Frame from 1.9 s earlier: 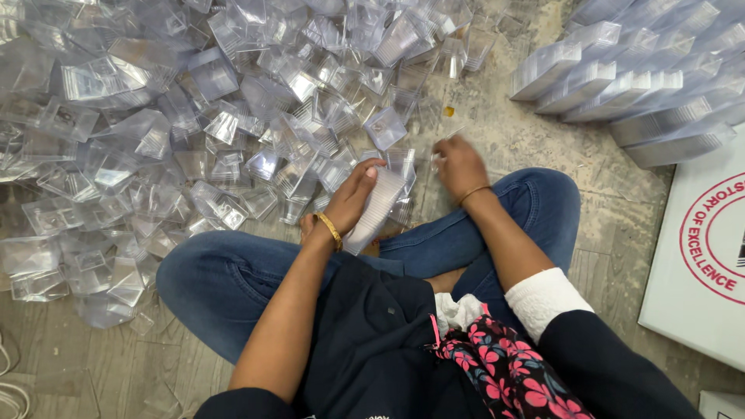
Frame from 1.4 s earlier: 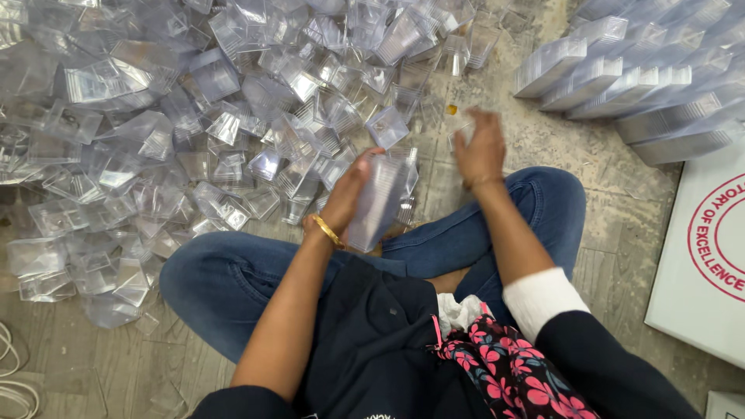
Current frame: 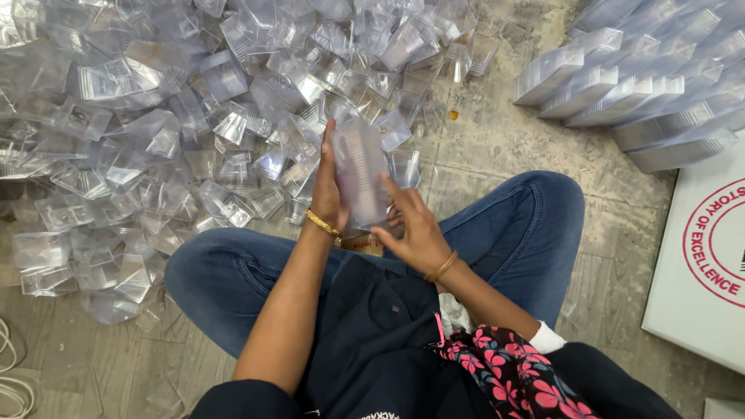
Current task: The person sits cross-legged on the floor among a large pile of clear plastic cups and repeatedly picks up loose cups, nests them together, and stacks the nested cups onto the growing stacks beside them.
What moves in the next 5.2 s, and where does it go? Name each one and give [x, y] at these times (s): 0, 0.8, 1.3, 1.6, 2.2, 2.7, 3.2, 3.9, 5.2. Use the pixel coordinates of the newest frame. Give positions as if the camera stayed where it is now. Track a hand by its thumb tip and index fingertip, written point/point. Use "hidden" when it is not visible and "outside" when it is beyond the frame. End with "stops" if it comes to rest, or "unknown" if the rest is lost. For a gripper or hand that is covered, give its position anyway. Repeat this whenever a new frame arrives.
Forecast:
stack of nested clear plastic cups: [360, 172] [526, 120] [532, 27] stops
stack of nested clear plastic cups: hidden hidden hidden hidden hidden [358, 168] [337, 188] [348, 182] [353, 178]
clear plastic cup: hidden hidden hidden hidden hidden hidden [404, 149] [411, 148] [436, 165]
left hand: [321, 144]/[333, 121] [341, 152]/[366, 147] [332, 154]/[355, 154] [340, 157]/[360, 156] [331, 142]/[339, 133] [357, 141]/[369, 131] [339, 159]/[328, 156] [353, 150]/[347, 152] [360, 148]/[356, 145]
right hand: [374, 233]/[386, 174] [546, 125]/[542, 112] [543, 60]/[554, 75] [397, 133]/[398, 117] [413, 121]/[415, 118] [371, 146]/[365, 133] [407, 167]/[413, 152] [407, 166]/[422, 134] [449, 186]/[453, 143]

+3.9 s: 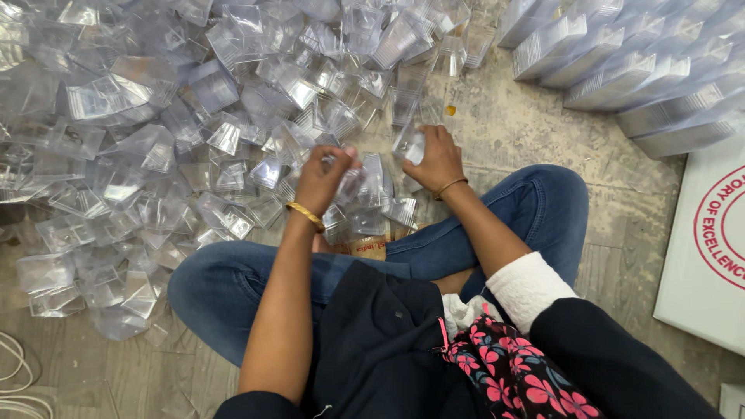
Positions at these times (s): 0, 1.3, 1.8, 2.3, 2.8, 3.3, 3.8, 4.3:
stack of nested clear plastic cups: [347, 184] [351, 180] [385, 217] [359, 188] [366, 186] [383, 207] [362, 184] [365, 183]
clear plastic cup: [410, 144] [435, 161] hidden hidden hidden hidden hidden hidden
clear plastic cup: hidden hidden hidden [425, 172] [453, 150] [414, 174] hidden hidden
left hand: [350, 152]/[344, 153] [356, 149]/[353, 145] [402, 191]/[400, 167] [360, 151]/[363, 144] [371, 160]/[369, 154] [396, 186]/[397, 151] [356, 146]/[358, 148] [359, 146]/[358, 146]
right hand: [406, 162]/[420, 129] [450, 181]/[451, 137] [418, 229]/[398, 189] [441, 171]/[442, 165] [466, 153]/[465, 148] [428, 176]/[420, 167] [473, 162]/[478, 144] [430, 156]/[432, 146]

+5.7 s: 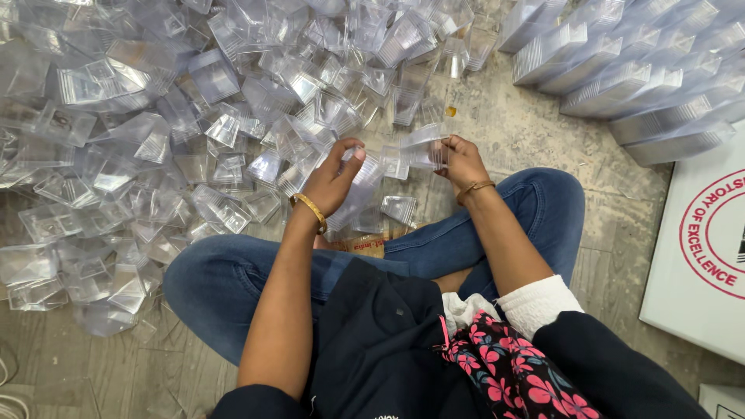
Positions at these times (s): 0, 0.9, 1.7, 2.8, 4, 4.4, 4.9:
stack of nested clear plastic cups: [362, 186] [364, 160] [371, 191] [568, 100] stops
left hand: [361, 155]/[359, 147] [335, 134]/[340, 107] [341, 145]/[374, 140] [326, 165]/[298, 131] [364, 165]/[338, 118] [315, 156]/[280, 143] [355, 141]/[326, 110]
right hand: [433, 144]/[431, 145] [370, 204]/[383, 158] [364, 246]/[364, 155] [520, 106]/[518, 103] [400, 185]/[419, 141] [435, 165]/[449, 130] [427, 177]/[429, 170]

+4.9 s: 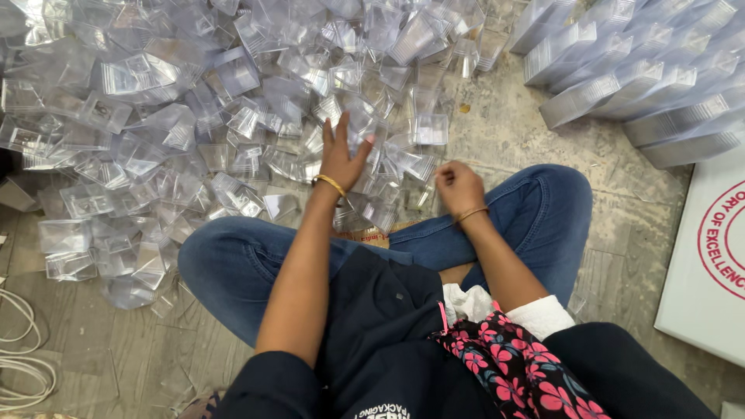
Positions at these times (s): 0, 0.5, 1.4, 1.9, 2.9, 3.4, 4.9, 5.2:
stack of nested clear plastic cups: hidden hidden hidden hidden [372, 157] [366, 147] [355, 141] [364, 148]
left hand: [369, 140]/[342, 111] [356, 135]/[349, 111] [346, 156]/[347, 138] [380, 160]/[381, 149] [392, 161]/[379, 126] [355, 134]/[364, 118] [332, 125]/[349, 114] [339, 127]/[366, 124]
right hand: [439, 178]/[442, 172] [481, 180]/[478, 177] [438, 180]/[429, 166] [430, 183]/[429, 185] [437, 169]/[430, 164] [413, 173]/[416, 157] [396, 187]/[396, 178] [440, 154]/[439, 145]

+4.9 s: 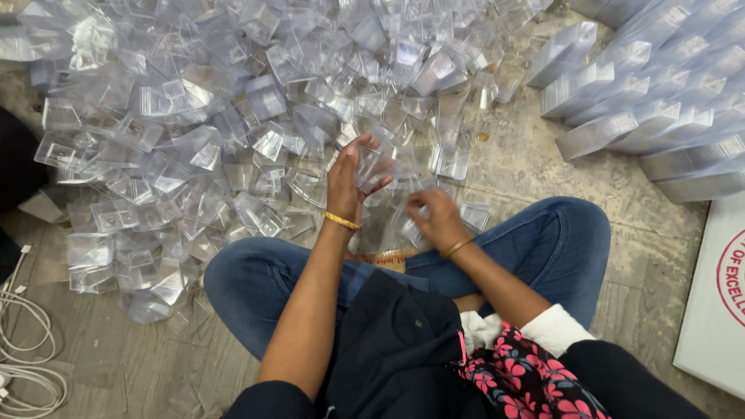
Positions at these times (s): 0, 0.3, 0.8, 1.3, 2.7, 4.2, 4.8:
stack of nested clear plastic cups: [372, 165] [380, 172] [402, 204] [400, 192] [372, 166] [387, 195] [395, 195]
left hand: [351, 150]/[367, 139] [358, 152]/[383, 149] [396, 178]/[412, 165] [386, 168]/[405, 163] [381, 170]/[363, 146] [386, 174]/[397, 175] [391, 178]/[397, 180]
right hand: [409, 210]/[409, 201] [454, 179]/[453, 170] [415, 195]/[409, 177] [425, 194]/[423, 168] [456, 196]/[470, 166] [490, 142]/[492, 135] [463, 163]/[469, 160]

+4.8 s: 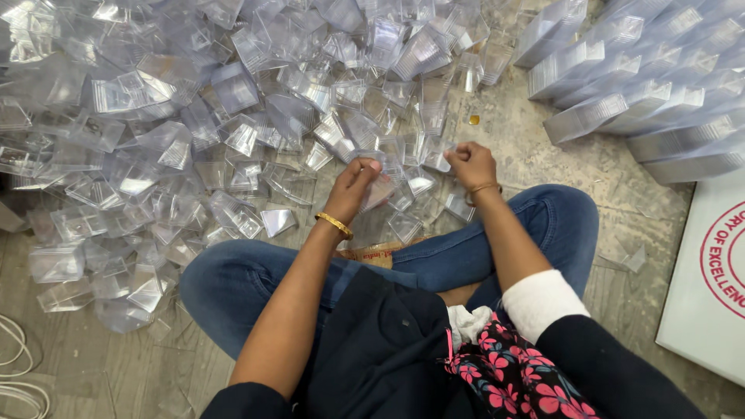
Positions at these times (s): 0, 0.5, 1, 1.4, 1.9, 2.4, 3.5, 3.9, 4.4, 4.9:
stack of nested clear plastic cups: [380, 184] [375, 186] [377, 183] [377, 184] [379, 191] [340, 164] [337, 161] [359, 182] [343, 178] [366, 217]
clear plastic cup: [438, 156] [453, 158] hidden hidden hidden hidden hidden hidden hidden hidden
clear plastic cup: hidden hidden [427, 178] [431, 191] [435, 184] [380, 165] hidden hidden hidden hidden
left hand: [375, 166]/[381, 168] [373, 163]/[377, 173] [369, 159]/[376, 168] [372, 159]/[379, 171] [391, 178]/[391, 171] [319, 136]/[334, 136] [320, 130]/[325, 122] [362, 156]/[352, 152] [333, 139]/[338, 141] [389, 184]/[381, 182]
right hand: [450, 147]/[455, 143] [469, 141]/[466, 138] [423, 154]/[420, 151] [445, 168]/[442, 161] [441, 171]/[433, 165] [404, 173]/[399, 159] [406, 200]/[405, 189] [450, 168]/[452, 169] [369, 181]/[370, 173] [420, 186]/[418, 178]

